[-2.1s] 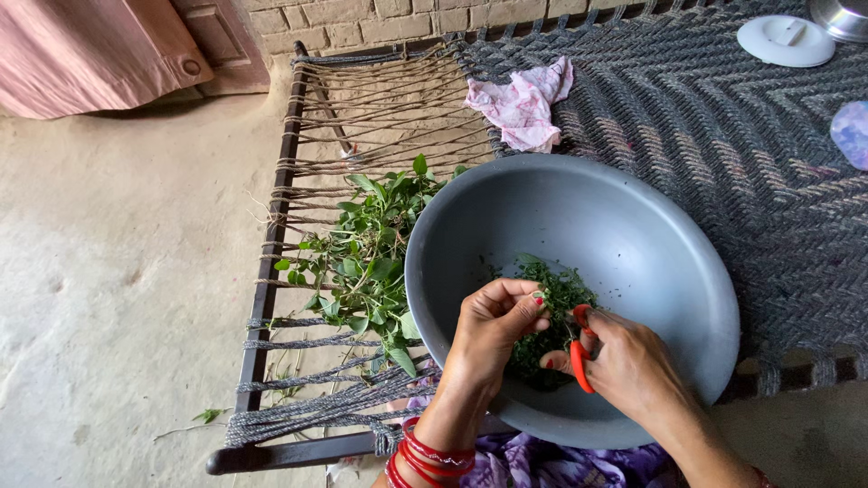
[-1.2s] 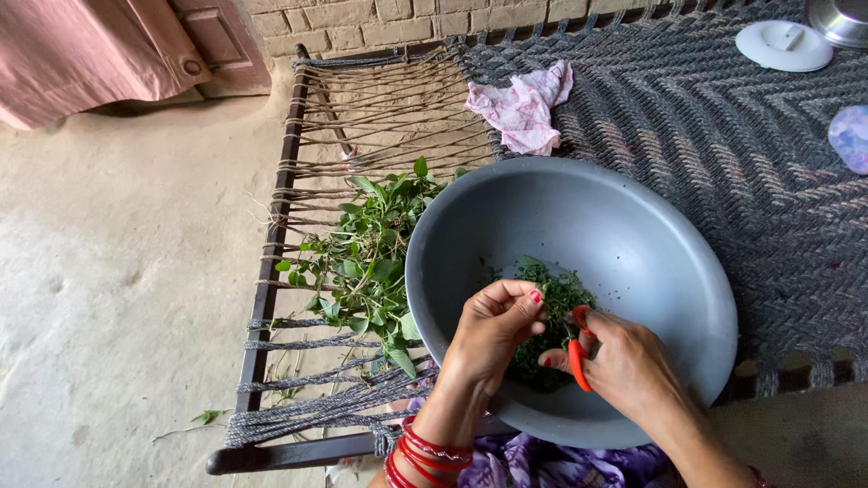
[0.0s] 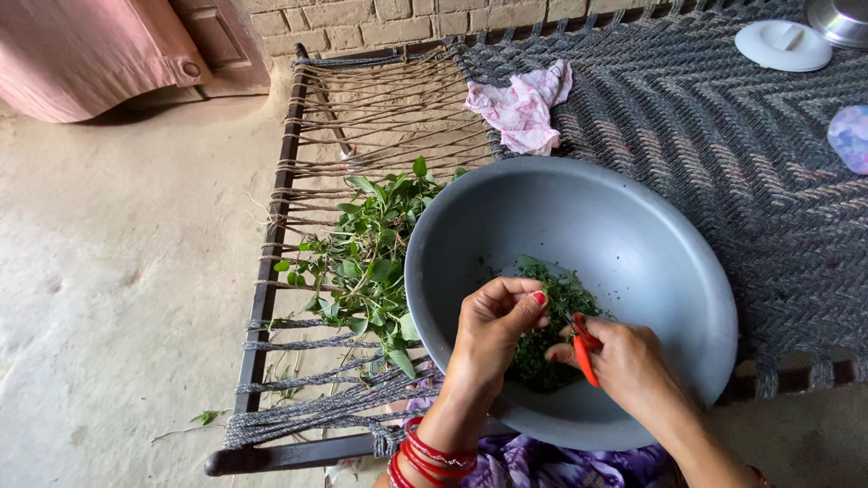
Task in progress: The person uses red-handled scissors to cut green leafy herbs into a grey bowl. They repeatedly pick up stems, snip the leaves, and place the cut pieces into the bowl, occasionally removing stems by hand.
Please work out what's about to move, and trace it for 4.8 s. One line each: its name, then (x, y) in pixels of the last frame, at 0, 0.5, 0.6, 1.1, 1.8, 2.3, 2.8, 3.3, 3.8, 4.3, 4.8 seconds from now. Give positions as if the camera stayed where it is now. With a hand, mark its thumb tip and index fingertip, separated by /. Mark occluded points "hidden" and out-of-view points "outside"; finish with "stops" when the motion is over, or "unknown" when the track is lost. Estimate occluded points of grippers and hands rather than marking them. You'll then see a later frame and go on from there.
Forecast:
red-handled scissors: (580, 344) (577, 346) (576, 345) (583, 344) (591, 342) (604, 334) (594, 337) (600, 316) (446, 192) (437, 184) (486, 124)
small leafy sprig: hidden hidden hidden hidden hidden hidden (383, 210) (360, 190) (406, 189) (416, 169) (502, 79)
left hand: (538, 298)/(541, 290) (534, 296)/(536, 286) (537, 297)/(537, 284) (533, 294)/(536, 286) (540, 289)/(544, 272) (420, 216)/(417, 208) (372, 229)/(369, 226) (339, 207)/(345, 201) (363, 207)/(372, 206) (386, 234)/(382, 211) (343, 242)/(340, 225)
right hand: (565, 344)/(567, 339) (544, 363)/(585, 351) (539, 361)/(578, 342) (554, 354)/(573, 344) (571, 344)/(572, 344) (582, 350)/(619, 338) (577, 357)/(609, 341) (587, 326)/(584, 307) (432, 218)/(435, 195) (426, 197)/(427, 187) (473, 132)/(475, 131)

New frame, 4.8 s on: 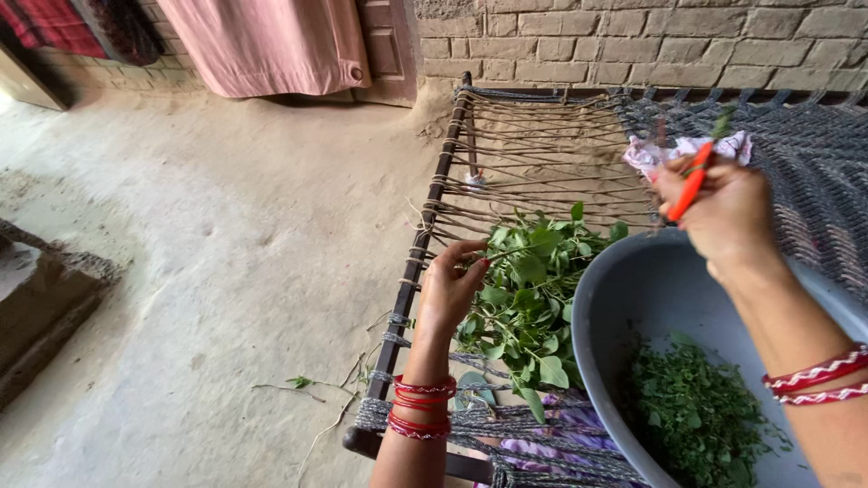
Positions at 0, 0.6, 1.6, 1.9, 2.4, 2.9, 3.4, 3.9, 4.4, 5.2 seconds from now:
red-handled scissors: (693, 178) (499, 162) (675, 267) (710, 284) (829, 292) (784, 329) (772, 385) (788, 394) stops
small leafy sprig: (717, 131) (505, 107) (660, 228) (699, 239) (867, 247) (789, 295) hidden hidden hidden hidden
curved herb stem with broad leaves: (522, 249) (520, 256) (636, 271) (667, 290) (742, 274) (709, 307) (682, 299) (722, 315) (734, 314) (674, 293)
left hand: (488, 259)/(486, 242) (502, 274)/(500, 260) (600, 254)/(609, 237) (635, 264)/(647, 249) (603, 242)/(608, 234) (724, 288)/(722, 303) (690, 290)/(703, 287) (729, 327)/(725, 311) (727, 337)/(724, 317) (667, 291)/(682, 293)
right hand: (661, 179)/(663, 179) (496, 180)/(494, 159) (635, 279)/(632, 264) (662, 290)/(659, 277) (755, 290)/(750, 281) (720, 330)/(715, 320) (764, 387)/(772, 386) (745, 333)/(733, 322) (747, 335)/(750, 328) (860, 273)/(847, 270)

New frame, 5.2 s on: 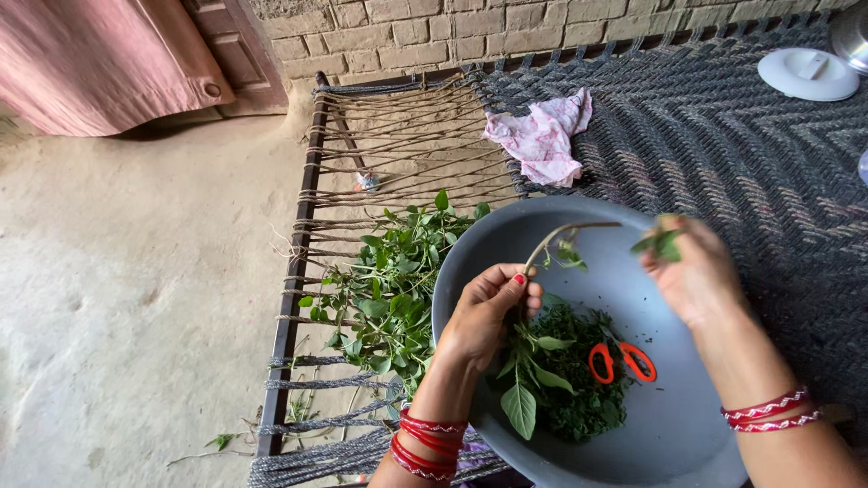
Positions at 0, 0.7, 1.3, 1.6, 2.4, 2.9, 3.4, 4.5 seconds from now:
curved herb stem with broad leaves: (526, 277) (542, 277) (536, 281) (519, 274) (532, 250) (548, 266) (537, 261) (539, 265)
left hand: (520, 276)/(533, 275) (532, 287)/(534, 287) (528, 284)/(532, 287) (511, 279)/(520, 279) (524, 251)/(533, 248) (546, 275)/(545, 272) (530, 270)/(536, 272) (530, 267)/(538, 264)
right hand: (673, 220)/(663, 220) (576, 263)/(555, 263) (608, 248)/(604, 255) (635, 228)/(637, 235) (552, 274)/(543, 261) (557, 271)/(552, 270) (638, 226)/(640, 227) (544, 280)/(537, 281)

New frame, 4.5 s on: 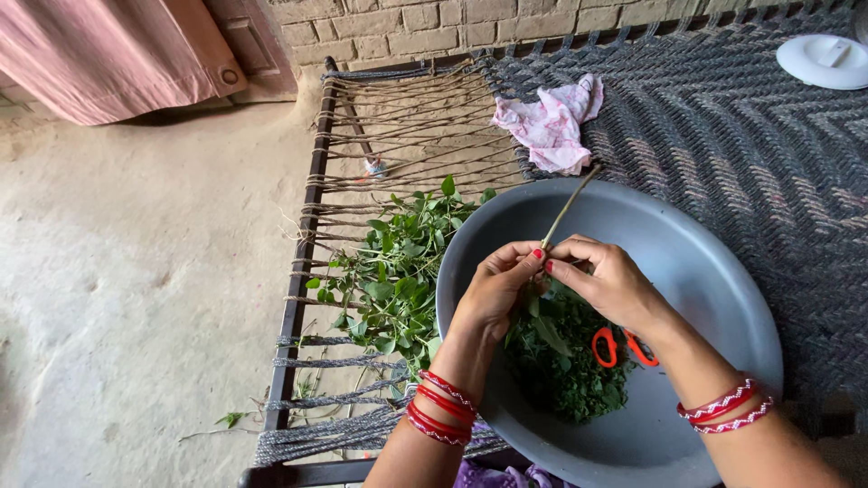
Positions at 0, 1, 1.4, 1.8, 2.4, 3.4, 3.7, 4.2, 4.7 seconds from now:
curved herb stem with broad leaves: (545, 251) (517, 254) (525, 240) (532, 242) (527, 237) (267, 181) hidden hidden hidden
left hand: (536, 253)/(543, 250) (510, 239)/(516, 234) (524, 245)/(524, 242) (538, 249)/(537, 244) (530, 246)/(543, 263) (308, 242)/(323, 248) (260, 296)/(249, 294) (394, 294)/(381, 306) (377, 282)/(374, 292)
right hand: (549, 266)/(543, 267) (671, 230)/(675, 228) (601, 239)/(593, 234) (548, 274)/(540, 273) (542, 306)/(543, 310) (540, 268)/(541, 247) (421, 300)/(415, 290) (415, 327)/(418, 316) (427, 265)/(415, 257)

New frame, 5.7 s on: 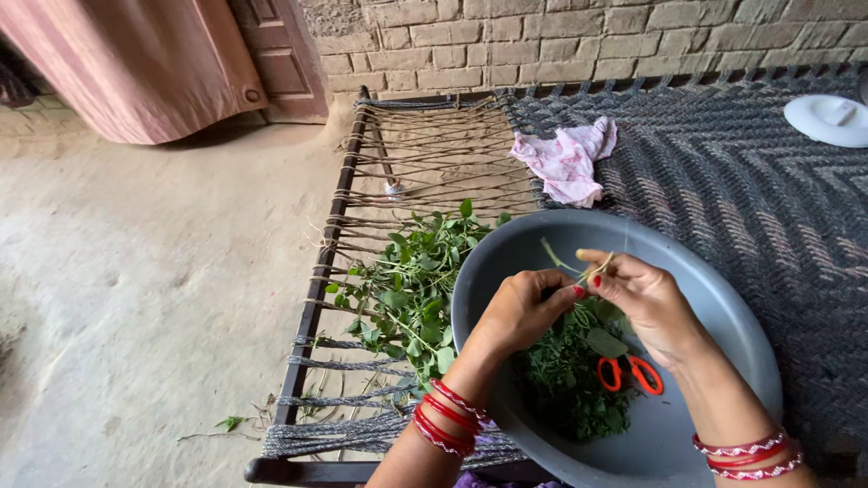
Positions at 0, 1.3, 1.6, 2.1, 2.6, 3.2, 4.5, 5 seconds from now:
short thin herb stem: (578, 272) (572, 264) (568, 266) (562, 279) (496, 234) (311, 266) hidden hidden
long branching leafy herb stem: hidden hidden hidden hidden hidden hidden (373, 355) (418, 275)
left hand: (576, 293)/(570, 302) (566, 272)/(575, 265) (568, 263)/(584, 263) (557, 278)/(566, 290) (489, 244)/(500, 253) (306, 270)/(299, 265) (375, 339)/(372, 340) (396, 296)/(397, 291)
right hand: (595, 280)/(580, 260) (578, 280)/(559, 275) (579, 282)/(559, 286) (567, 308)/(563, 303) (604, 283)/(596, 279) (570, 277)/(566, 261) (560, 305)/(556, 291) (572, 304)/(562, 289)

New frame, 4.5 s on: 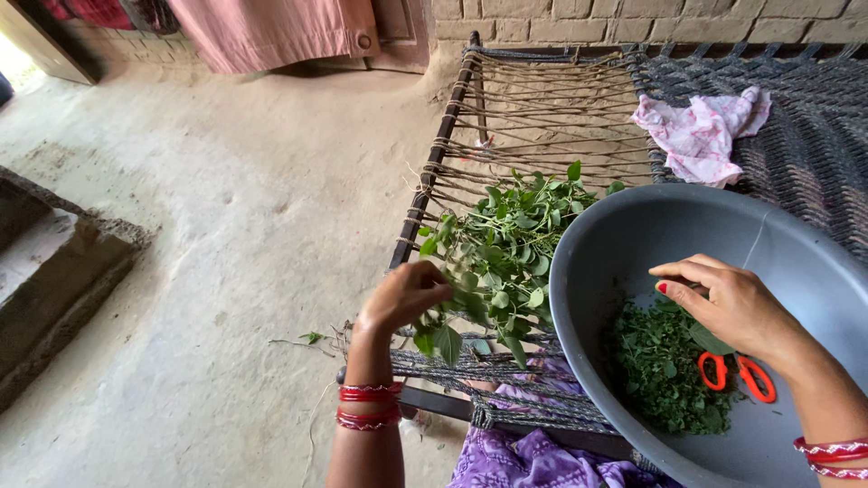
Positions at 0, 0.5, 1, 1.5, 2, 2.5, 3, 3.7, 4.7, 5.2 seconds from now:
long branching leafy herb stem: (446, 305) (514, 231) (703, 264) (702, 279) (587, 210) (693, 258) (703, 272) (633, 250) (698, 278) (608, 225)
left hand: (451, 290)/(447, 290) (488, 248)/(488, 244) (670, 284)/(663, 274) (672, 289)/(652, 285) (580, 212)/(575, 222) (680, 262)/(686, 282) (683, 282)/(672, 299) (633, 248)/(636, 254) (678, 293)/(668, 288) (605, 222)/(611, 228)
right hand: (658, 288)/(655, 273) (676, 289)/(666, 271) (802, 251)/(764, 239) (764, 273)/(769, 272) outside (747, 265)/(734, 232) (743, 269)/(742, 267) (867, 258)/(844, 259) (729, 281)/(731, 278) outside

